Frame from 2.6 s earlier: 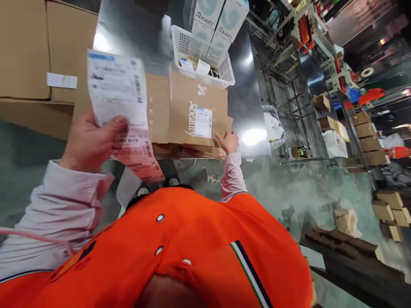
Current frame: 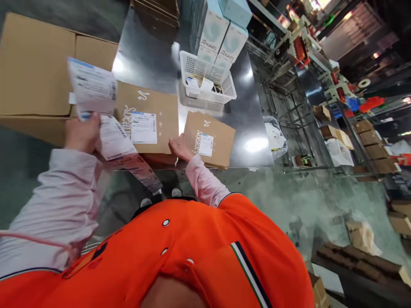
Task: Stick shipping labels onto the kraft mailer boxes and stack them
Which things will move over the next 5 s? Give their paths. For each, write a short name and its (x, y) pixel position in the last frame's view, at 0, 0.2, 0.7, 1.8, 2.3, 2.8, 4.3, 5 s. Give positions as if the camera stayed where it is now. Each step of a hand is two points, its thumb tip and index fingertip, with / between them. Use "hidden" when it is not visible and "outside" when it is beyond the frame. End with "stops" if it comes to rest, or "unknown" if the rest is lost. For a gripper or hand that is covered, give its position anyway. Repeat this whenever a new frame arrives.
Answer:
strip of shipping labels: (106, 120) (122, 133) (160, 162) (143, 165) (134, 146) (122, 117) (145, 160) hidden
flat kraft box with beauty logo: (178, 111) (190, 109) (209, 140) (209, 140) (209, 140) hidden hidden hidden
flat kraft box with beauty logo: hidden (130, 124) (130, 124) (130, 124) (130, 124) (203, 114) (207, 135) (207, 135)
flat kraft box with beauty logo: hidden hidden hidden hidden hidden (155, 120) (155, 120) (195, 121)

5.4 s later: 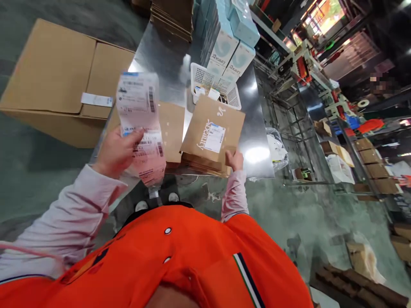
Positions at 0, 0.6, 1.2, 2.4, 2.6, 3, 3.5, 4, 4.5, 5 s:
strip of shipping labels: hidden (150, 171) (147, 167) (149, 147) (165, 159) (144, 180) (146, 175) (131, 183) (143, 167) (154, 150)
flat kraft box with beauty logo: (214, 130) (213, 143) (213, 143) hidden hidden hidden hidden hidden hidden hidden
flat kraft box with white slogan: hidden hidden hidden (141, 133) (141, 133) (141, 133) (141, 133) (141, 133) (153, 131) (180, 138)
right hand: (222, 148)/(229, 144) (152, 158)/(152, 154) (148, 122)/(157, 109) unknown

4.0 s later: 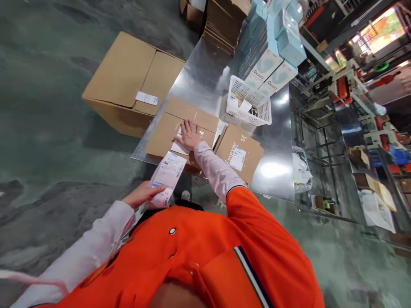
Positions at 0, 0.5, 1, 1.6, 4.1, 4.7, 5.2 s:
strip of shipping labels: (166, 178) (178, 166) (192, 154) (180, 174) hidden (181, 177) (177, 166)
flat kraft box with white slogan: (182, 131) (193, 135) (216, 146) (242, 159) hidden hidden hidden
flat kraft box with white slogan: hidden hidden (186, 133) (186, 133) (245, 160) stops
right hand: (177, 140)/(181, 126) (203, 152)/(210, 150) unknown

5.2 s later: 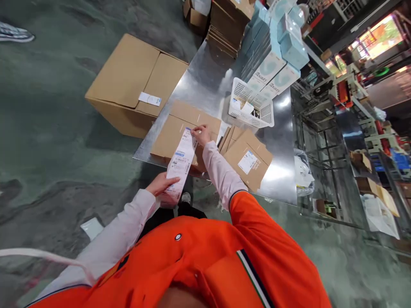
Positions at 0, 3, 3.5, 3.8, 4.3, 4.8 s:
strip of shipping labels: (179, 167) hidden hidden (180, 162) (196, 174) (190, 172)

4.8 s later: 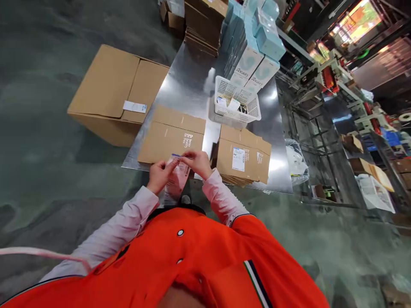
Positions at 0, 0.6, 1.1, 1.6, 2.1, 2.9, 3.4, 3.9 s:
strip of shipping labels: (178, 174) (165, 188) (162, 164) (158, 133) (169, 178) (171, 176) (163, 160) (151, 136)
flat kraft box with white slogan: (173, 137) (173, 137) (178, 138) (236, 139) (247, 156) (247, 156) (247, 156) hidden
flat kraft box with white slogan: hidden hidden hidden (177, 140) (177, 140) (177, 140) (184, 142) (233, 129)
left hand: (177, 161)/(170, 169) (167, 195)/(165, 195) unknown
right hand: (178, 158)/(179, 157) (170, 139)/(174, 126) (191, 158)/(197, 153) (253, 156)/(260, 153) (166, 168)/(170, 160) (174, 134)/(182, 124) (192, 158)/(198, 153) (255, 153)/(259, 148)

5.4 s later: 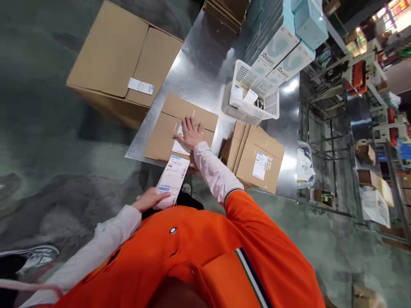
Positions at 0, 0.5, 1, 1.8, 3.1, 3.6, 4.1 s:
strip of shipping labels: (171, 181) (163, 142) (184, 138) (175, 176) hidden hidden (196, 185)
flat kraft box with white slogan: (181, 132) (187, 133) (270, 151) (265, 164) (265, 164) hidden hidden
flat kraft box with white slogan: hidden hidden (188, 131) (188, 131) (215, 127) (285, 179) (285, 179)
left hand: (173, 193)/(169, 191) (162, 129)/(158, 129) (195, 157)/(188, 143) (181, 165)/(175, 166) unknown
right hand: (177, 136)/(183, 122) (200, 156)/(209, 151) (277, 169)/(279, 166) (178, 152)/(179, 151) (225, 146)/(229, 142) unknown

